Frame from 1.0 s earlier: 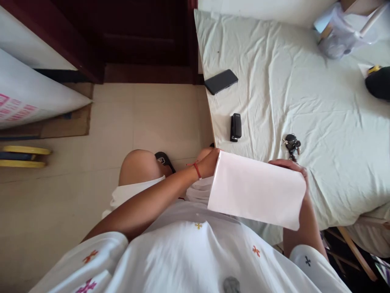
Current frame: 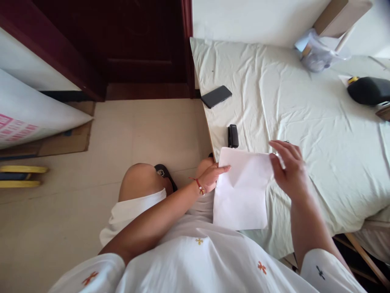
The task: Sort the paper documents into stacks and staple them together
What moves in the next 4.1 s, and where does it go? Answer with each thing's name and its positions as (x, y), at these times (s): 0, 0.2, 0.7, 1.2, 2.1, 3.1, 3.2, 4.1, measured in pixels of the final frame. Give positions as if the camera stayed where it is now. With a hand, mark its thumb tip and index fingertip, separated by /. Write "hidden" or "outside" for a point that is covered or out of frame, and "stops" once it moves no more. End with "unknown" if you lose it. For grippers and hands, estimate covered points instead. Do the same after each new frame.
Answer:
stack of white paper documents: (242, 189) (241, 194) (239, 195) (239, 199) (243, 189) (238, 185) (239, 184) (244, 183)
left hand: (234, 168)/(234, 166) (233, 163)/(236, 163) (230, 161)/(236, 162) (228, 159)/(234, 159) unknown
right hand: (271, 157)/(268, 143) (236, 153)/(231, 150) (233, 149)/(230, 152) (227, 155)/(221, 153) (264, 170)/(257, 171) (255, 163)/(250, 169) (256, 162)/(251, 169) (262, 162)/(259, 170)

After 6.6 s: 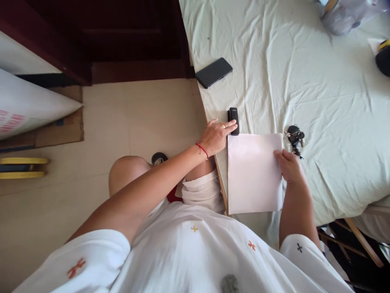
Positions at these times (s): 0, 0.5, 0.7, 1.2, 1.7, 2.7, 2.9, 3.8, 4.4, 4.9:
stack of white paper documents: (255, 173) (252, 183) (249, 178) (257, 175) (251, 173) (250, 174) (250, 174) (253, 173) stops
left hand: (225, 134)/(239, 128) (181, 165)/(186, 162) (185, 166)/(190, 163) (221, 157)/(228, 163) (234, 166)/(222, 174) (232, 165)/(225, 168) (233, 165)/(228, 165) (234, 166)/(226, 167) (231, 161)/(221, 168) (232, 166)/(226, 166)
right hand: (273, 152)/(271, 157) (271, 164)/(269, 169) (269, 156)/(268, 163) (277, 154)/(271, 153) (271, 156)/(273, 157) unknown

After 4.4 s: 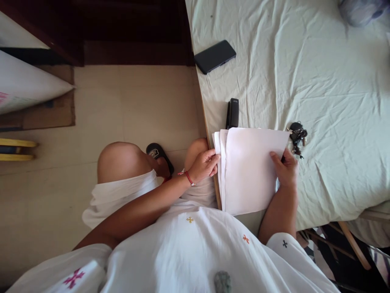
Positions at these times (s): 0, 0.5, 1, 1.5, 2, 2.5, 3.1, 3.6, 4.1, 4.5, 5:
left hand: (227, 155)/(216, 162) (228, 160)/(221, 160) (228, 160)/(221, 161) (227, 162)/(217, 154) (220, 156)/(222, 153) (227, 166)/(222, 170) (223, 155)/(217, 164) (222, 155)/(217, 164) (228, 173)/(237, 170) (221, 163)/(227, 167) (225, 156)/(221, 157)

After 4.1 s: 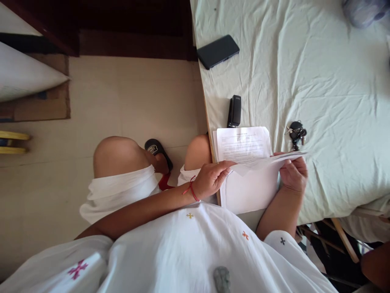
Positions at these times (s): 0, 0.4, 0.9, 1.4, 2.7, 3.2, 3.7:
left hand: (230, 170)/(238, 166) (223, 159)/(228, 163) (227, 153)/(222, 154) (234, 173)/(232, 176) (227, 151)/(220, 159) stops
right hand: (287, 160)/(287, 154) (290, 162)/(292, 159) (303, 168)/(294, 163) (285, 159)/(287, 155) (272, 149)/(271, 146) (276, 148)/(278, 149) (273, 148)/(275, 149)

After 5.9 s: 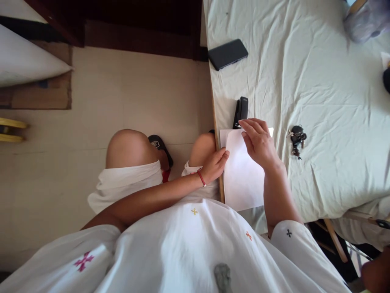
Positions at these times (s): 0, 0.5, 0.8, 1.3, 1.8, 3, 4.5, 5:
left hand: (232, 151)/(224, 161) (232, 155)/(224, 164) (237, 154)/(238, 150) (236, 148)/(240, 151) (232, 148)/(239, 151) (214, 131)/(222, 125) (226, 135)/(225, 141) (226, 127)/(218, 126)
right hand: (245, 134)/(236, 123) (241, 138)/(232, 130) (242, 137)/(233, 137) (236, 139)/(229, 138) (260, 138)/(256, 139) (269, 147)/(269, 154) (267, 156)/(269, 147) (263, 167)/(263, 168)

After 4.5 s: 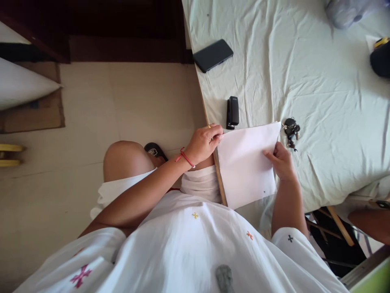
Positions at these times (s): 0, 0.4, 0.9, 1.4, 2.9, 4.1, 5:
stack of white paper documents: (248, 164) (246, 161) (278, 153) (257, 166) (246, 161) (241, 168) (247, 166)
left hand: (219, 136)/(219, 142) (219, 128)/(211, 128) (242, 148)/(242, 145) unknown
right hand: (264, 152)/(265, 142) (260, 163)/(260, 164) (292, 151)/(283, 143) (290, 155)/(281, 151) (269, 157)/(265, 159) (264, 155)/(259, 154) (266, 150)/(267, 156)

